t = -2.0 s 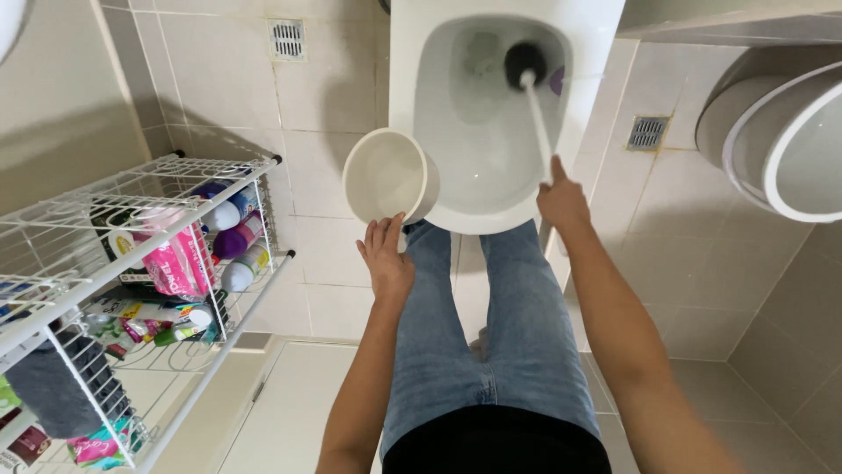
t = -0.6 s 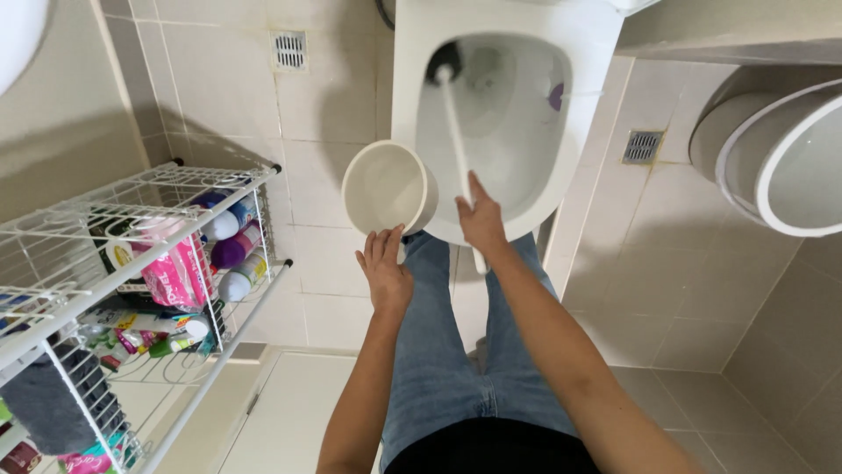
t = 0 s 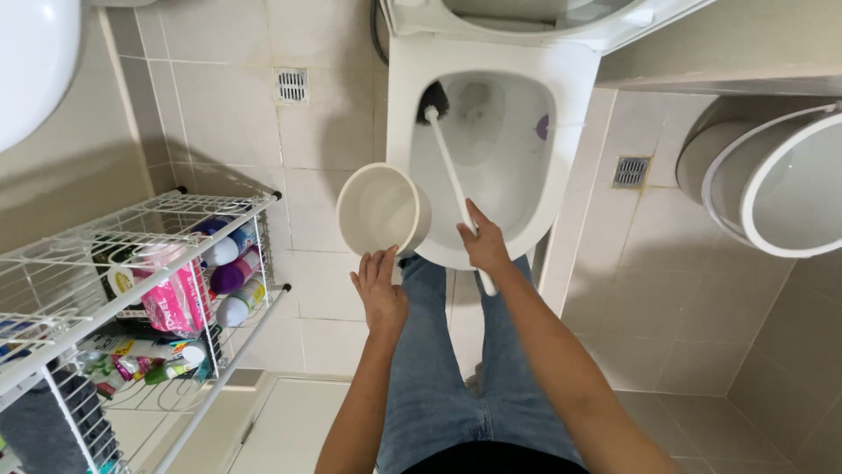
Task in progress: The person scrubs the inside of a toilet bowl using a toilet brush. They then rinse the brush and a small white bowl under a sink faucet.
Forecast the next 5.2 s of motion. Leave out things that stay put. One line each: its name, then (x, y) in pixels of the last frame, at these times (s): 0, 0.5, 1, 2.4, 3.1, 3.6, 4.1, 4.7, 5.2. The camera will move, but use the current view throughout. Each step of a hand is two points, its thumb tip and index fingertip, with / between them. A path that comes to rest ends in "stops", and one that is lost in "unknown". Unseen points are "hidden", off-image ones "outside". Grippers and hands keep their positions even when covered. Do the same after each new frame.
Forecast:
white toilet brush with black bristles: (451, 171) (465, 244) (459, 251) (472, 244) (478, 242) (443, 247) (486, 239) (469, 231) (444, 156)
white plastic water dipper with handle: (383, 211) (385, 211) (385, 211) (384, 215) (382, 214) (381, 214) (380, 211) (351, 170) outside
left hand: (391, 290)/(396, 246) (390, 288)/(397, 245) (391, 290)/(398, 246) (392, 291)/(398, 249) (393, 290)/(397, 249) (391, 290)/(396, 249) (391, 289)/(396, 247) (371, 270)/(374, 217) (249, 119)/(260, 5)
right hand: (463, 225)/(469, 201) (503, 296)/(495, 267) (487, 307)/(484, 278) (494, 300)/(497, 273) (508, 302)/(508, 273) (454, 295)/(461, 269) (493, 296)/(503, 269) (473, 249)/(465, 240) (452, 156)/(451, 150)

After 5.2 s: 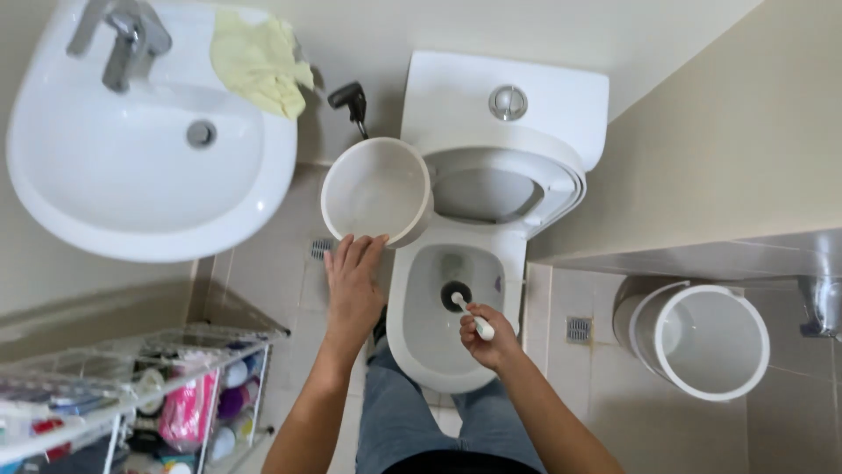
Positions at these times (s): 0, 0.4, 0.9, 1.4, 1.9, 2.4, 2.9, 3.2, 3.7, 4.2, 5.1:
white toilet brush with black bristles: (467, 309) (444, 287) (441, 293) (448, 303) (473, 344) (488, 340) (468, 346) (394, 372) (322, 399) (318, 394) (293, 416)
white plastic water dipper with handle: (376, 194) (417, 70) (465, 67) (475, 63) (462, 103) hidden hidden hidden hidden hidden hidden
left hand: (367, 286)/(386, 237) (369, 150)/(408, 118) (420, 135)/(449, 114) (423, 125)/(456, 87) (433, 280)/(437, 254) (440, 390)/(438, 369) (380, 432)/(369, 415) outside (185, 458)/(129, 452) outside/(131, 455) outside/(127, 470)
right hand: (473, 310)/(472, 306) (445, 291)/(445, 288) (440, 297)/(440, 294) (445, 307)/(446, 301) (474, 363)/(485, 357) (494, 370)/(504, 356) (465, 382)/(463, 369) (402, 403)/(402, 390) (330, 429)/(329, 414) (325, 423)/(325, 407) (305, 438)/(304, 426)

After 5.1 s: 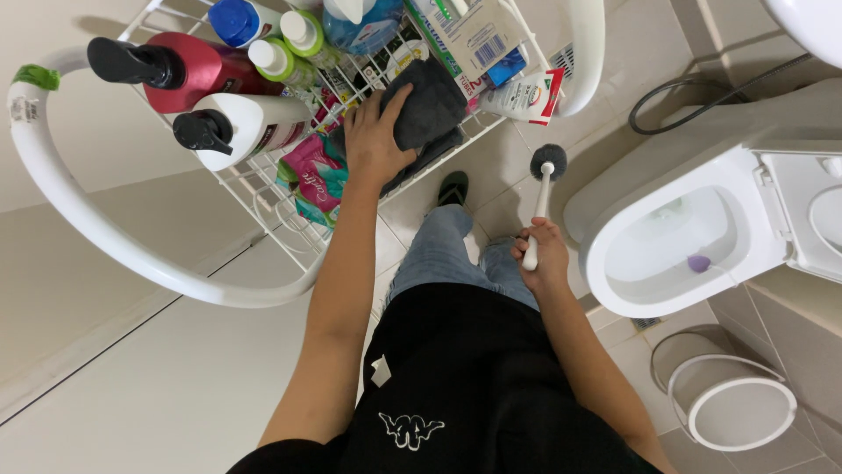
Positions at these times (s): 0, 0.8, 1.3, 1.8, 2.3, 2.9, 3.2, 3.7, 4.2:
white toilet brush with black bristles: (542, 203) (545, 213) (621, 245) (615, 292) (581, 333) (601, 329) (564, 290) (571, 309) (587, 324)
left hand: (411, 154)/(406, 87) (426, 148)/(415, 93) (538, 244)/(560, 212) (561, 294)/(578, 266) (564, 298)/(584, 274) (559, 310)/(578, 287) (559, 307)/(576, 285) (562, 319)/(581, 299) (558, 322)/(574, 303)
right hand: (533, 228)/(538, 219) (536, 237)/(542, 227) (575, 306)/(598, 296) (594, 338)/(601, 329) (581, 367)/(583, 361) (585, 366)/(595, 358) (548, 324)/(557, 315) (551, 346)/(562, 336) (564, 358)/(579, 347)

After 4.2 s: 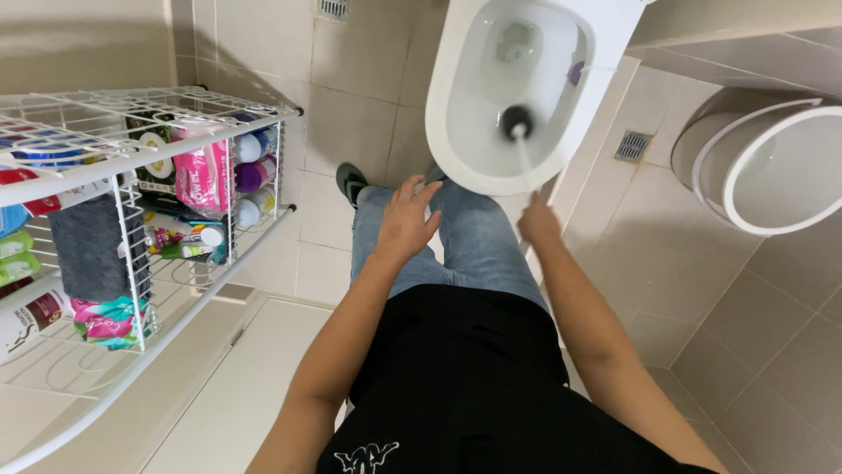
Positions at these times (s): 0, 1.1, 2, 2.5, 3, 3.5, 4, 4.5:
white toilet brush with black bristles: (526, 166) (530, 162) (513, 167) (477, 134) (437, 125) (432, 133) (442, 144) (468, 143)
left hand: (437, 214)/(439, 184) (427, 218)/(431, 188) (425, 220)/(429, 193) (361, 205)/(367, 175) (275, 204)/(280, 171) (282, 205)/(289, 170) (292, 201)/(298, 168) (254, 174)/(243, 202)
right hand: (525, 216)/(537, 192) (544, 208)/(549, 193) (506, 212)/(519, 193) (475, 181)/(482, 173) (431, 161)/(439, 158) (426, 172)/(436, 166) (436, 180)/(444, 179) (457, 179)/(465, 178)

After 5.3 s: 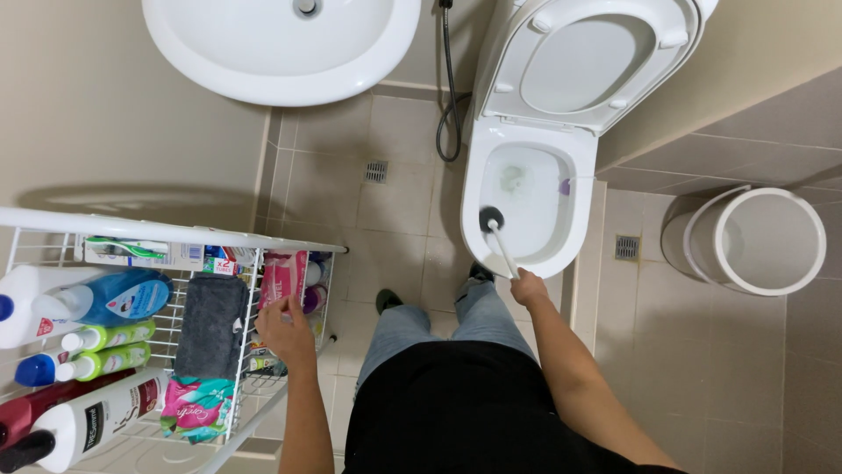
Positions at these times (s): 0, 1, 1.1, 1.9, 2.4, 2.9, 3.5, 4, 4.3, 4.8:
white toilet brush with black bristles: (503, 248) (555, 248) (543, 248) (508, 238) (545, 252) (542, 257) (511, 242) (524, 251) (525, 253) (560, 254)
left hand: (293, 295)/(290, 298) (399, 267)/(368, 235) (400, 271)/(371, 236) (397, 273)/(376, 244) (398, 271)/(380, 241) (401, 267)/(382, 239) (399, 270)/(384, 244) (406, 274)/(392, 246) (422, 272)/(408, 245) (446, 256)/(436, 228)
right hand: (512, 280)/(519, 272) (561, 283)/(568, 280) (544, 281)/(551, 278) (512, 266)/(521, 264) (543, 282)/(551, 283) (554, 289)/(561, 287) (523, 272)/(530, 267) (528, 284)/(533, 279) (542, 289)/(545, 279) (581, 287)/(581, 278)

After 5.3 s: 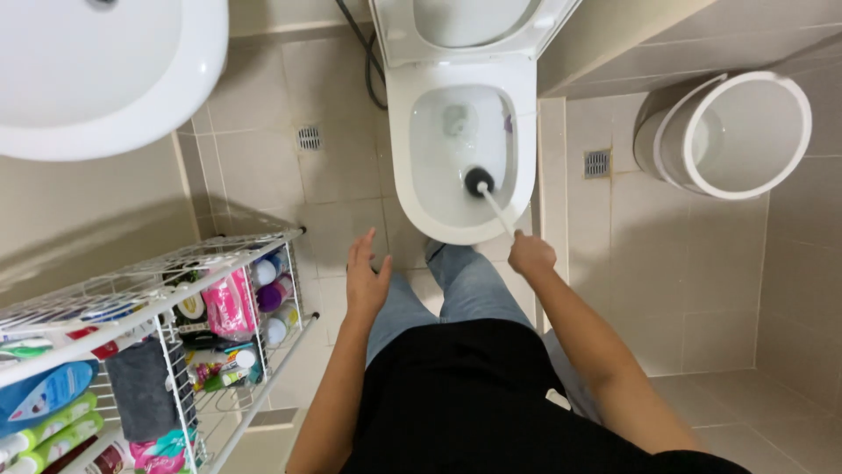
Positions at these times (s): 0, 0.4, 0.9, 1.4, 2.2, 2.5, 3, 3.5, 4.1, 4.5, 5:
white toilet brush with black bristles: (497, 212) (496, 208) (502, 198) (498, 208) (495, 213) (503, 198) (494, 231) (451, 221) (422, 214) (433, 226) (470, 247)
white plastic water dipper with handle: hidden hidden hidden hidden hidden hidden hidden hidden outside outside (431, 162)
left hand: (388, 254)/(373, 226) (393, 261)/(380, 233) (395, 262)/(385, 235) (397, 260)/(387, 234) (397, 263)/(388, 240) (397, 263)/(388, 242) (370, 212)/(358, 188) outside outside (245, 20)/(239, 28) (397, 227)/(384, 229)
right hand: (517, 249)/(519, 236) (519, 240)/(523, 235) (532, 232)/(534, 222) (525, 236)/(530, 237) (511, 251)/(518, 255) (529, 236)/(530, 222) (512, 255)/(517, 262) (461, 253)/(463, 259) (423, 262)/(422, 264) (430, 270)/(427, 268) (472, 280)/(472, 281)

